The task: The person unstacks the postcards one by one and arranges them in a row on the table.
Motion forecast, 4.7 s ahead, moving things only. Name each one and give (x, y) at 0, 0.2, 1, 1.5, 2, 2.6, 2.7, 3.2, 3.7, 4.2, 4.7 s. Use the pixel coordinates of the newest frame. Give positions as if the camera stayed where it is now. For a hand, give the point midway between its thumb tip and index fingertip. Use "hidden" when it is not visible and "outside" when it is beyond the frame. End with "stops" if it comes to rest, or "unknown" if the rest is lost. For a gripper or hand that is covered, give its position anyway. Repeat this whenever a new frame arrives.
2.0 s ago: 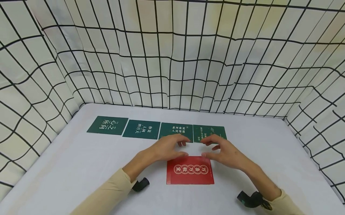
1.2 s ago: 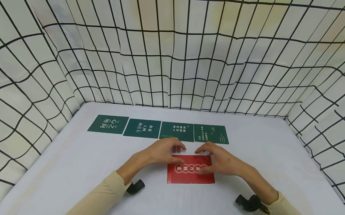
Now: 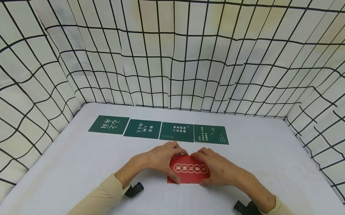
red postcard with characters in white scalloped circles: (190, 169) (190, 169) (191, 166) (193, 163) (196, 159) (202, 150) (204, 149) (209, 144) (216, 138) (219, 134) (224, 130)
left hand: (177, 167) (177, 168) (177, 165) (178, 162) (181, 158) (186, 149) (187, 148) (192, 145) (197, 139) (200, 137) (204, 132)
right hand: (188, 169) (188, 169) (190, 166) (191, 163) (194, 159) (201, 152) (203, 151) (207, 144) (220, 131) (226, 128) (232, 124)

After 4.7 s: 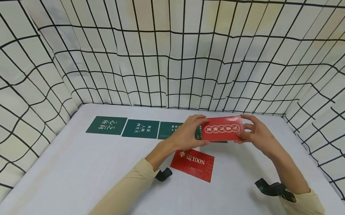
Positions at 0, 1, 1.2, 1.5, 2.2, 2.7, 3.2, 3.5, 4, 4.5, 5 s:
red postcard with characters in white scalloped circles: (222, 129) (231, 125) (232, 125) (234, 125) (237, 126) (240, 127) (242, 128) (243, 130) (244, 131) (243, 132) (243, 134)
left hand: (202, 131) (207, 127) (208, 127) (210, 127) (215, 128) (217, 129) (219, 129) (220, 130) (221, 132) stops
right hand: (230, 123) (237, 121) (239, 121) (241, 121) (244, 122) (247, 123) (249, 125) (250, 126) (251, 128) stops

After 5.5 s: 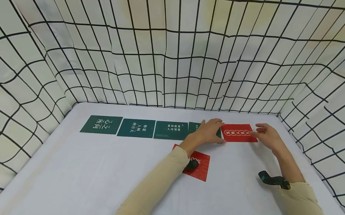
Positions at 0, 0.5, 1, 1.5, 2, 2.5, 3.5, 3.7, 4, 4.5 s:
left hand: (218, 132) (208, 135) (198, 142) (188, 147) (183, 153) (180, 158) (177, 161) stops
right hand: (246, 128) (236, 124) (225, 125) (215, 131) (204, 138) (194, 149) (187, 167) stops

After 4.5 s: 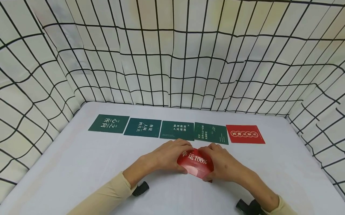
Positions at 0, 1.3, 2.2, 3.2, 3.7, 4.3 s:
red postcard printed 幸运100%: (195, 163) (200, 149) (206, 138) (212, 132) (217, 130) (223, 127)
left hand: (184, 161) (187, 148) (193, 137) (192, 133) (194, 132) (200, 129)
right hand: (193, 165) (207, 142) (213, 133) (221, 128) (226, 125) (234, 123)

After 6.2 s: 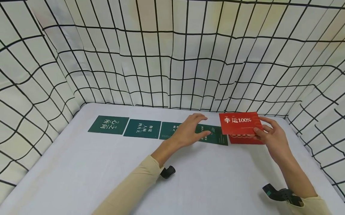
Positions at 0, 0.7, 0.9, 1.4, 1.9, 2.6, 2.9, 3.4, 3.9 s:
red postcard printed 幸运100%: (241, 123) (254, 122) (257, 123) (267, 124) (275, 125) (282, 128) (282, 130) (283, 133) (281, 135)
left hand: (201, 126) (196, 125) (195, 125) (190, 125) (185, 124) (183, 125) stops
right hand: (250, 121) (263, 121) (267, 122) (276, 123) (284, 125) (295, 127) (296, 128) (295, 132) (295, 136)

